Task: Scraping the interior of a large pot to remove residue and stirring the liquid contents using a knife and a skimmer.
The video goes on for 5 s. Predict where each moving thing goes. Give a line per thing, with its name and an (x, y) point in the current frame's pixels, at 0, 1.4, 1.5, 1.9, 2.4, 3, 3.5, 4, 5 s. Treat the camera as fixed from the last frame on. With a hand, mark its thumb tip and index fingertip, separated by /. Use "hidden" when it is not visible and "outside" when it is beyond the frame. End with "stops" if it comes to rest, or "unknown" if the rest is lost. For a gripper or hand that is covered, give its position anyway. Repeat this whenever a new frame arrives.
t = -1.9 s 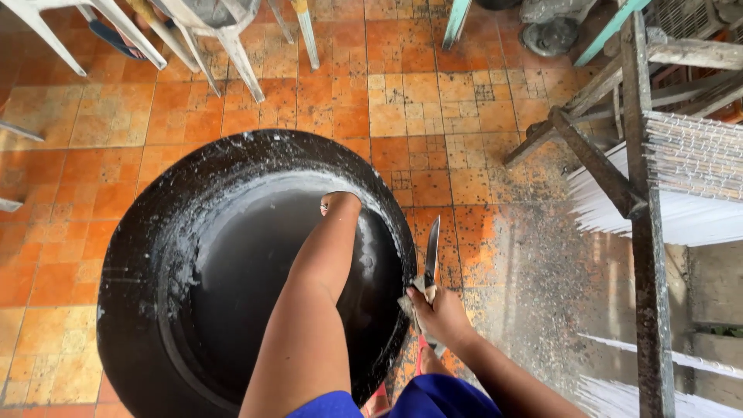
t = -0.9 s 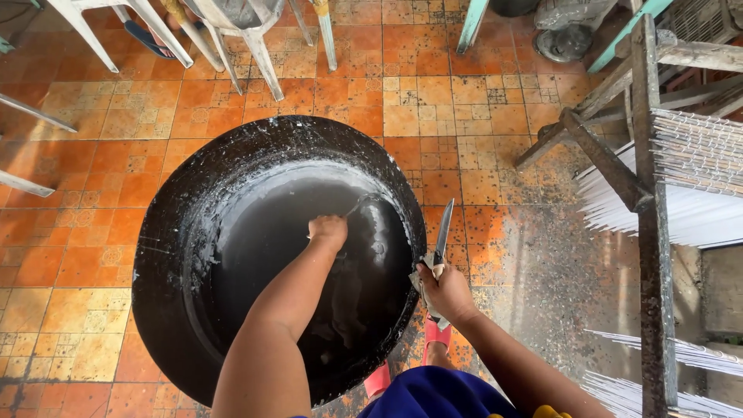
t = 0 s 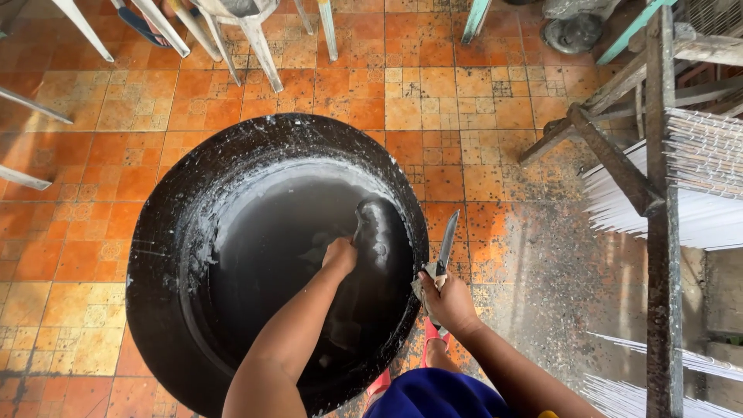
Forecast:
metal pronged skimmer spoon: (355, 231) (315, 183) (350, 204) (348, 212) (363, 217) (348, 219) (372, 263) (353, 257) (241, 315)
black-handled kitchen knife: (443, 260) (437, 259) (438, 257) (438, 256) (435, 254) (437, 257) (439, 252) (439, 253) (459, 267)
beige rag: (423, 288) (421, 286) (422, 285) (422, 283) (422, 280) (423, 281) (425, 277) (425, 276) (443, 317)
left hand: (353, 244)/(358, 246) (346, 197)/(341, 193) (339, 212)/(334, 211) (341, 223)/(341, 223) (354, 229)/(355, 233) (340, 238)/(338, 220) (362, 273)/(355, 280) (340, 268)/(334, 277) (231, 361)/(237, 332)
right hand: (421, 277)/(432, 288) (421, 277)/(430, 282) (421, 277)/(430, 283) (422, 274)/(429, 283) (422, 271)/(427, 275) (421, 275)/(430, 282) (419, 272)/(434, 278) (418, 271)/(432, 278) (429, 296)/(440, 314)

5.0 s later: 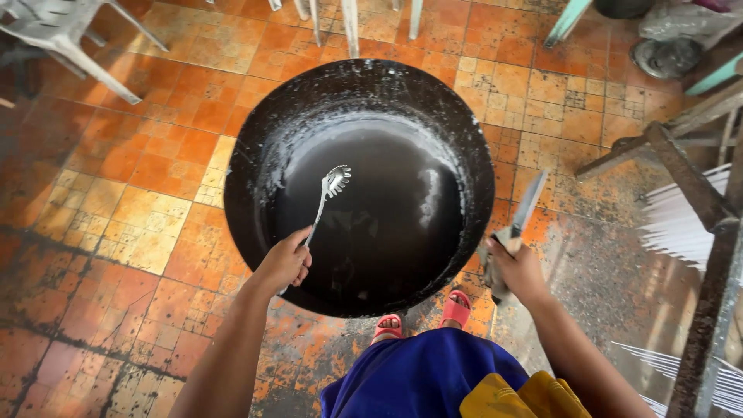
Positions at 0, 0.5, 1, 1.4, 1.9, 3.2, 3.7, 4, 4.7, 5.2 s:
metal pronged skimmer spoon: (319, 215) (295, 237) (313, 264) (354, 282) (335, 258) (396, 222) (399, 238) (428, 251) (434, 277) (412, 287)
black-handled kitchen knife: (519, 223) (473, 275) (449, 293) (409, 304) (356, 275) (354, 287) (312, 284) (295, 318) (282, 332) (246, 300)
beige rag: (492, 265) (441, 325) (417, 351) (388, 351) (359, 355) (306, 335) (298, 356) (240, 377) (267, 396) (210, 332)
left hand: (305, 248)/(311, 230) (279, 292)/(285, 264) (319, 318)/(326, 306) (402, 346)/(383, 319) (350, 318)/(357, 324) (293, 305)/(303, 293) (307, 313)/(307, 284) (296, 331)/(299, 318) (274, 348)/(266, 333) (277, 299)/(281, 295)
right hand: (485, 243)/(489, 263) (438, 300)/(437, 301) (404, 322)/(402, 302) (390, 327)/(368, 305) (366, 296)/(355, 284) (353, 257)/(382, 268) (374, 265)/(385, 264) (413, 283)/(412, 260) (433, 314)/(424, 285) (430, 325)/(414, 311)

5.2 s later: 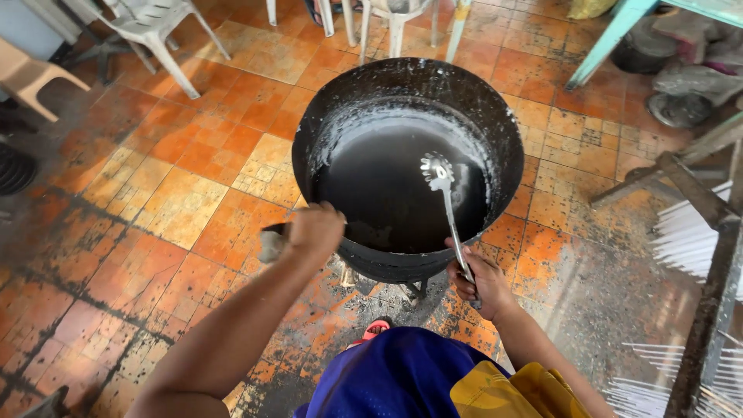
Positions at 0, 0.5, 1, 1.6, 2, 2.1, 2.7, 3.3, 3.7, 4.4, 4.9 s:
metal pronged skimmer spoon: (450, 221) (436, 209) (425, 213) (431, 214) (437, 209) (436, 210) (432, 213) (439, 216) (432, 213) (445, 205) (469, 230)
black-handled kitchen knife: (304, 225) (419, 220) (358, 191) (395, 226) (406, 220) (386, 202) (401, 203) (394, 216) (385, 208) (353, 199) (316, 237)
beige rag: (272, 246) (357, 282) (356, 283) (354, 284) (351, 283) (350, 283) (348, 284) (348, 280) (348, 278) (324, 292) (308, 301)
left hand: (330, 228)/(333, 227) (385, 230)/(409, 218) (354, 204)/(368, 185) (382, 239)/(400, 220) (394, 236)/(408, 218) (369, 223)/(386, 205) (380, 231)/(397, 207) (372, 238)/(388, 216) (372, 228)/(382, 204) (342, 218)/(350, 194) (310, 256)/(306, 228)
right hand: (464, 251)/(449, 245) (449, 240)/(441, 232) (441, 238)/(436, 228) (446, 240)/(443, 230) (450, 236)/(447, 227) (453, 240)/(452, 230) (454, 232)/(444, 224) (444, 242)/(448, 226) (440, 248)/(439, 225) (460, 245)/(457, 226) (468, 278)/(473, 253)

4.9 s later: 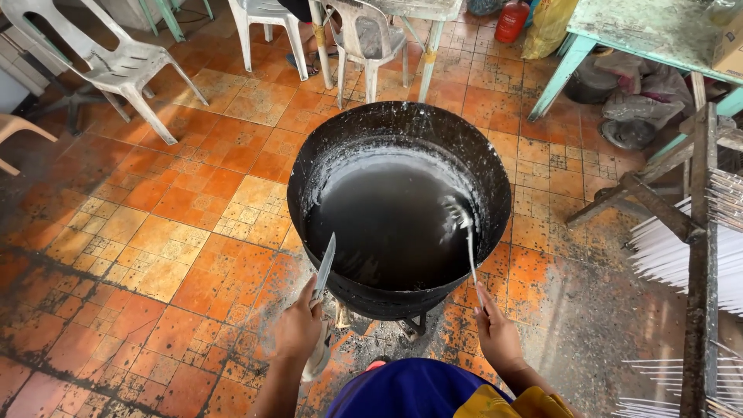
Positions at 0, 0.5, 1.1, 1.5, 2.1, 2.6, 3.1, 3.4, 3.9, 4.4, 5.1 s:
metal pronged skimmer spoon: (472, 262) (477, 264) (482, 255) (437, 246) (546, 278) (535, 275) (473, 283) (452, 289) (459, 300) (493, 284) (445, 292)
black-handled kitchen knife: (322, 281) (312, 267) (307, 252) (375, 234) (343, 248) (426, 277) (380, 293) (348, 292) (339, 285) (344, 288) (304, 346)
beige rag: (318, 351) (307, 335) (318, 315) (399, 309) (385, 300) (463, 327) (431, 337) (394, 337) (377, 348) (378, 358) (363, 396)
left hand: (316, 302)/(310, 273) (307, 289)/(302, 264) (307, 273)/(310, 274) (379, 267)/(379, 263) (359, 270)/(358, 268) (434, 290)/(438, 291) (390, 304)/(399, 313) (359, 304)/(365, 310) (351, 306)/(351, 303) (353, 315)/(359, 312) (318, 359)/(318, 356)
right hand: (478, 311)/(479, 285) (481, 313)/(484, 290) (474, 298)/(465, 282) (429, 287)/(418, 281) (543, 331)/(527, 328) (550, 315)/(535, 313) (491, 320)/(479, 321) (465, 328)/(454, 329) (477, 341)/(475, 309) (508, 325)/(503, 298) (472, 325)/(460, 304)

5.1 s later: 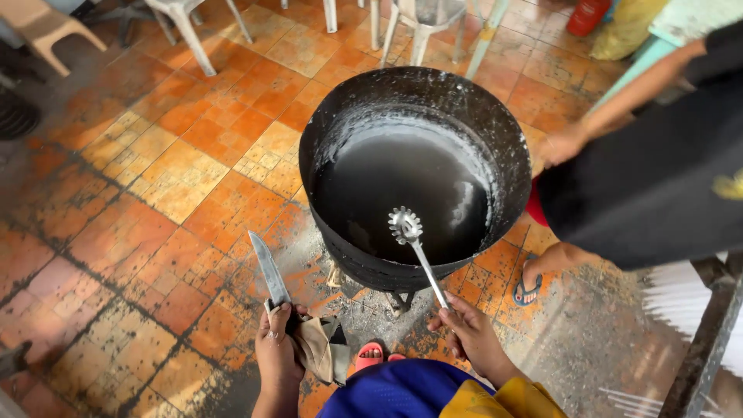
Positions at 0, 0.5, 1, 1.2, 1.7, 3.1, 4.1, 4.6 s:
metal pronged skimmer spoon: (427, 272) (380, 246) (267, 260) (228, 270) (215, 206) (289, 17) (407, 1) outside
black-handled kitchen knife: (275, 288) (215, 403) (123, 381) (71, 363) (66, 242) outside outside hidden
beige rag: (320, 348) outside (199, 411) (131, 409) (101, 284) outside outside hidden
left hand: (286, 304)/(287, 301) (234, 412)/(235, 413) (148, 392)/(150, 389) (80, 377)/(88, 379) (70, 255)/(72, 257) outside outside unknown
right hand: (445, 310)/(440, 288) (408, 270)/(389, 268) (288, 283)/(278, 277) (238, 284)/(236, 281) (214, 221)/(217, 222) (283, 19)/(287, 26) outside/(397, 6) outside

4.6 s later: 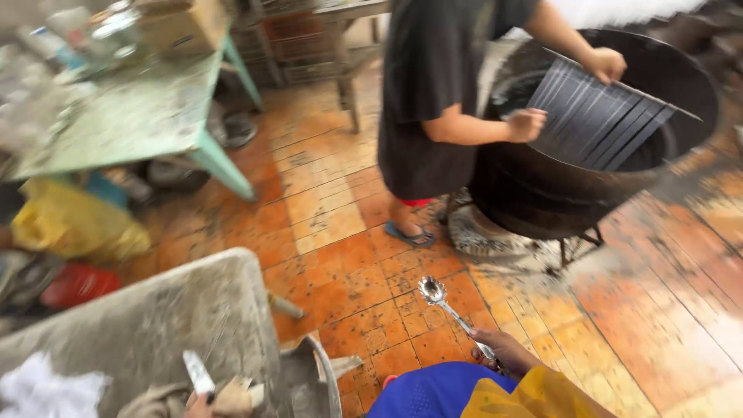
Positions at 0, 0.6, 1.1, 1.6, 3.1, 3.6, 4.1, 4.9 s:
metal pronged skimmer spoon: (459, 320) (522, 315) (571, 326) (468, 365) outside outside outside outside
right hand: (471, 329)/(468, 336) (551, 351)/(537, 348) (624, 385)/(610, 370) outside outside outside outside (733, 83)/(714, 82)

